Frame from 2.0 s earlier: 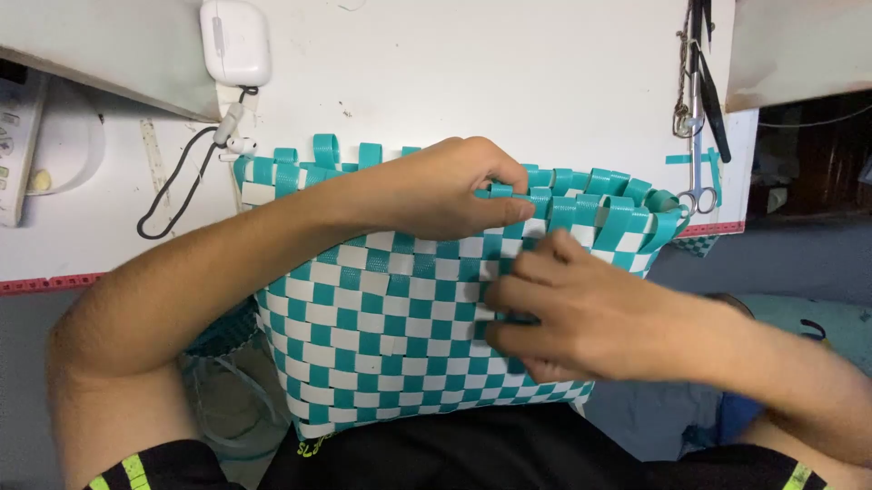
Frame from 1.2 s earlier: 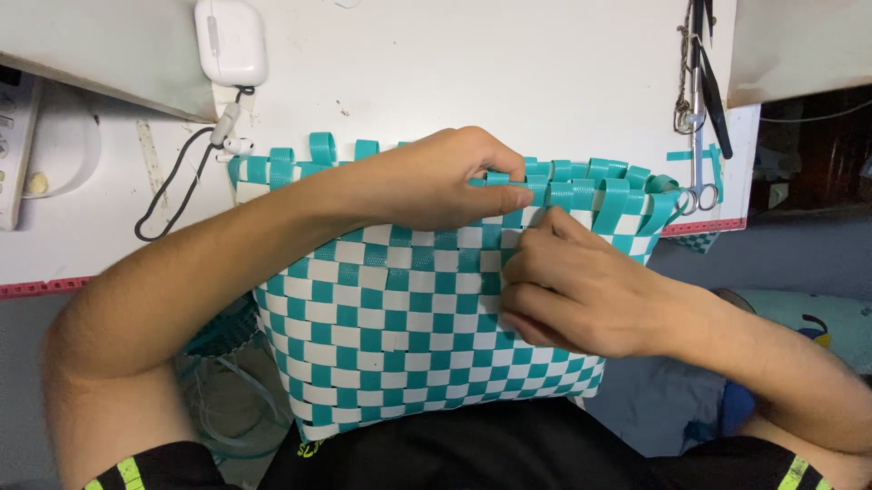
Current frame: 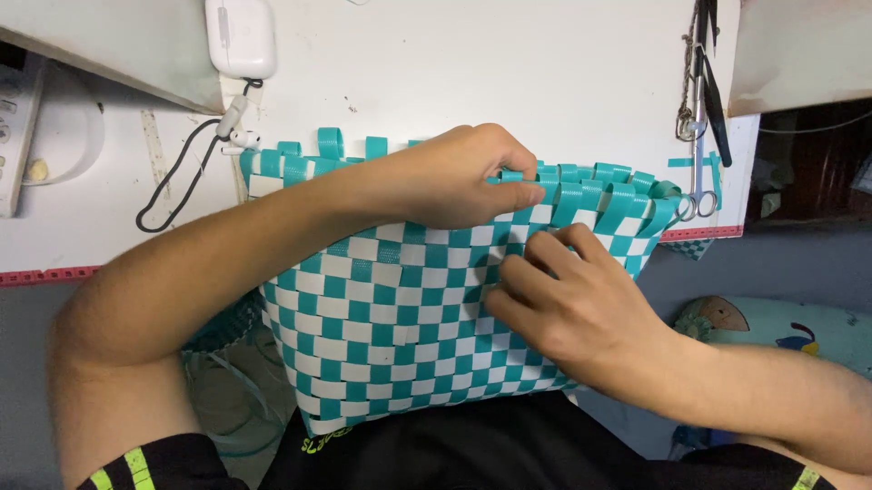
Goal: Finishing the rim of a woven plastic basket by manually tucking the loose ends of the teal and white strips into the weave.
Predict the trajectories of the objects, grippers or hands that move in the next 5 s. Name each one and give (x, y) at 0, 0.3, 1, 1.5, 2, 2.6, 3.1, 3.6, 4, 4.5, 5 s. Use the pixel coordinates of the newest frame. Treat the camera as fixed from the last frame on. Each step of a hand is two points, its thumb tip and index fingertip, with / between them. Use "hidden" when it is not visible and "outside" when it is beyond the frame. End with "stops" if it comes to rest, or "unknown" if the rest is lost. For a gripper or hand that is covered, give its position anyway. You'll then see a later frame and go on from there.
left hand: (545, 193)/(498, 211) (540, 188)/(499, 209) (538, 188)/(502, 221) (550, 211)/(518, 227) (539, 232)/(500, 235) (540, 236)/(505, 234) (560, 215)/(548, 227) (548, 215)/(497, 228) (529, 224)/(511, 244) (532, 232)/(502, 231) (496, 198)/(464, 211)
right hand: (518, 274)/(508, 294) (501, 271)/(492, 277) (468, 307)/(498, 237) (531, 216)/(528, 213) (542, 212)/(574, 229) (551, 195)/(582, 232) (606, 230)/(612, 247) (576, 239)/(598, 240) (567, 242)/(581, 238) (573, 232)/(549, 198) (529, 247)/(536, 234)

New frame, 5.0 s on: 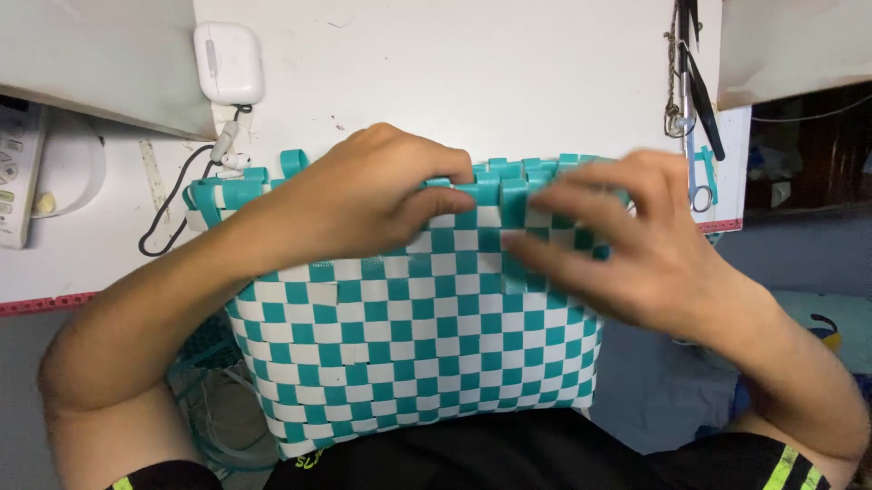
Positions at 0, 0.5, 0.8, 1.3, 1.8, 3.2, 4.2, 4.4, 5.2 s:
teal and white woven plastic basket: (416, 302) (407, 302) (389, 301) stops
left hand: (472, 206)/(442, 221) (487, 193)/(432, 210) (516, 194)/(481, 198) (525, 220)/(510, 224) (530, 205)/(500, 238) (524, 198)/(492, 235) (526, 205)/(484, 236) (524, 204)/(474, 230) (516, 199)/(479, 235)
right hand: (508, 253)/(511, 240) (514, 264)/(516, 259) (493, 284)/(506, 285) (491, 315)/(517, 338) (513, 280)/(490, 298) (520, 263)/(518, 289) (512, 270)/(519, 291) (507, 278)/(507, 291) (526, 250)/(502, 278)

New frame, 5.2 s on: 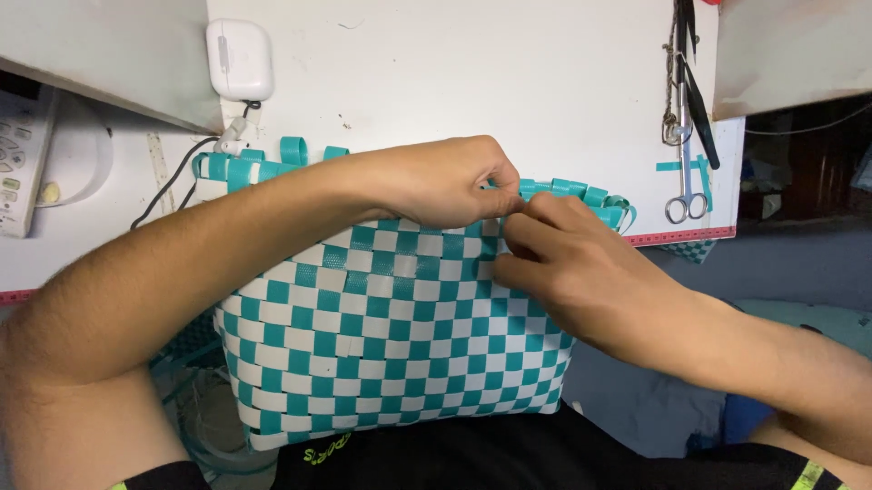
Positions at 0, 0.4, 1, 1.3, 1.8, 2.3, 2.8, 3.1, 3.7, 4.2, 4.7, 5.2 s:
left hand: (525, 199)/(488, 233) (518, 202)/(485, 234) (496, 204)/(510, 242) (532, 209)/(507, 239) (524, 210)/(496, 239) (514, 200)/(490, 232) (514, 202)/(488, 230) (513, 199)/(503, 233) (516, 201)/(479, 228) (486, 198)/(490, 228) (496, 199)/(492, 224) (498, 188)/(466, 214)
right hand: (534, 249)/(511, 276) (523, 253)/(511, 277) (482, 257)/(502, 278) (519, 294)/(520, 213) (495, 290)/(520, 213) (504, 284)/(524, 227) (511, 280)/(524, 222) (508, 275)/(524, 208) (507, 268)/(489, 261) (476, 238)/(500, 236) (491, 274)/(494, 225) (490, 253)/(481, 242)

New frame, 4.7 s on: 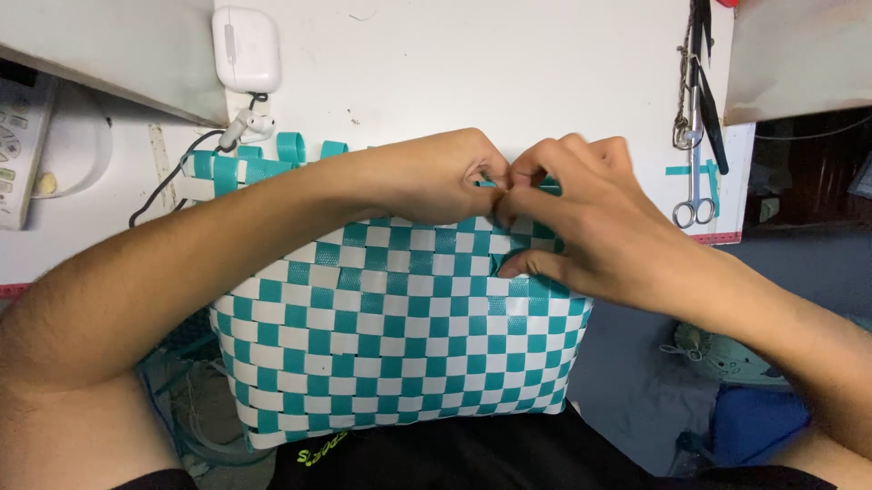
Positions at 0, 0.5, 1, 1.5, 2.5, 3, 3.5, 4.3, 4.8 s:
teal and white woven plastic basket: (401, 291) (398, 290) (396, 291) (396, 288) (395, 289) (393, 289) (392, 291) (389, 289) (382, 290)
left hand: (509, 202)/(504, 228) (512, 192)/(479, 218) (516, 189)/(482, 220) (514, 201)/(496, 230) (495, 206)/(490, 233) (486, 209)/(485, 231) (483, 219)/(482, 234) (506, 222)/(475, 231) (501, 220)/(469, 226)
right hand: (502, 279)/(506, 229) (502, 258)/(494, 246) (509, 278)/(491, 265) (488, 284)/(510, 289) (523, 252)/(524, 281) (511, 257)/(471, 275) (495, 243)/(485, 281) (486, 297)/(507, 286) (488, 299)/(502, 300)

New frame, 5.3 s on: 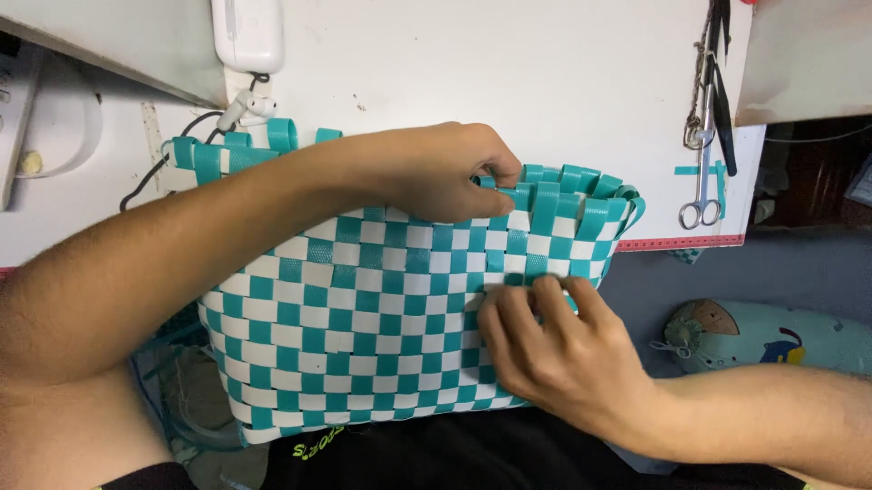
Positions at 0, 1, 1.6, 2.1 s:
teal and white woven plastic basket: (392, 283) (396, 282) (406, 282) (425, 289)
left hand: (512, 208)/(475, 208) (532, 205)/(483, 226) (538, 218)/(501, 241) (574, 177)/(500, 209)
right hand: (495, 295)/(508, 303) (477, 333)/(495, 345) (583, 254)/(596, 263) (632, 257)/(680, 196)

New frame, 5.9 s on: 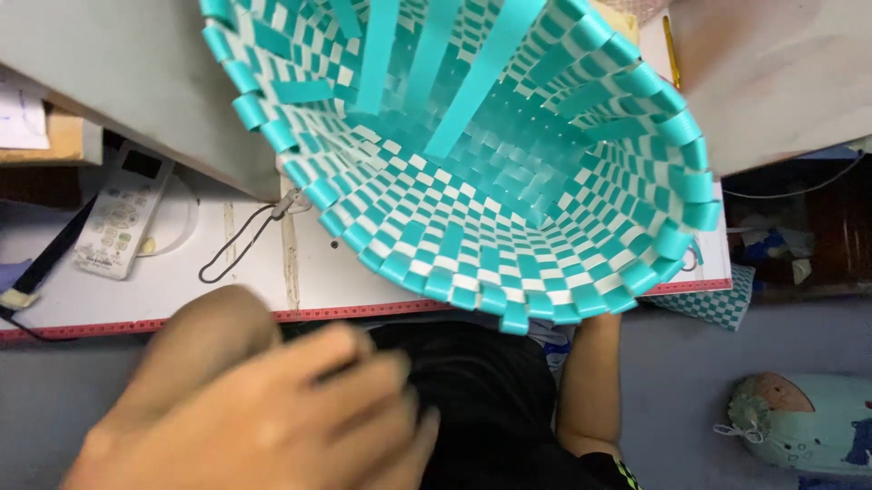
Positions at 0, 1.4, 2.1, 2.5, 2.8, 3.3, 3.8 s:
teal and white woven plastic basket: (470, 157) (442, 184) (455, 185) (500, 190) (539, 154) (486, 111) (533, 159)
left hand: (405, 411)/(443, 376) (388, 41)/(405, 45) (463, 313)/(452, 239) (527, 475)/(485, 371) (529, 280)/(449, 261) (501, 119)/(413, 149) (462, 114)/(406, 140)
right hand: (605, 218)/(620, 158) (602, 235)/(609, 164) (537, 239)/(556, 182) (606, 269)/(648, 182) (611, 289)/(664, 203) (603, 263)/(627, 193) (674, 287)/(709, 194)

